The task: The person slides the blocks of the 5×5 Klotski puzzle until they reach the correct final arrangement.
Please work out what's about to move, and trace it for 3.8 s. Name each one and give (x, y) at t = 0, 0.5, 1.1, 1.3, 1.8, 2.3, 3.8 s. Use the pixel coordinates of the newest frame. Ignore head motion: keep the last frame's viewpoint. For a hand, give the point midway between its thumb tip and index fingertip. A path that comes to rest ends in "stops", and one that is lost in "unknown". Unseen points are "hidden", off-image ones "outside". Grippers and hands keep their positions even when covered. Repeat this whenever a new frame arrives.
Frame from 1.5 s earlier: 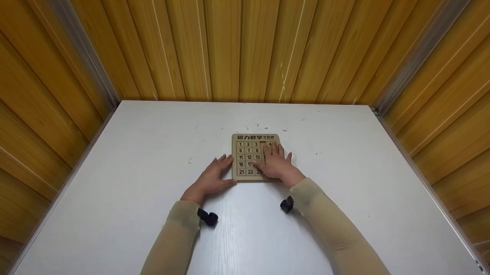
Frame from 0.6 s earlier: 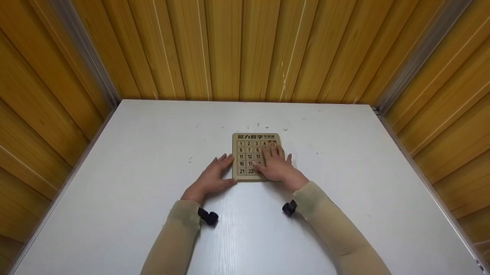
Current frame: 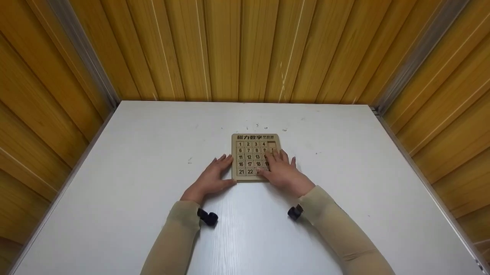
right hand: (266, 161) (265, 157) (266, 161) (267, 166) (268, 170) (268, 166) (269, 177)

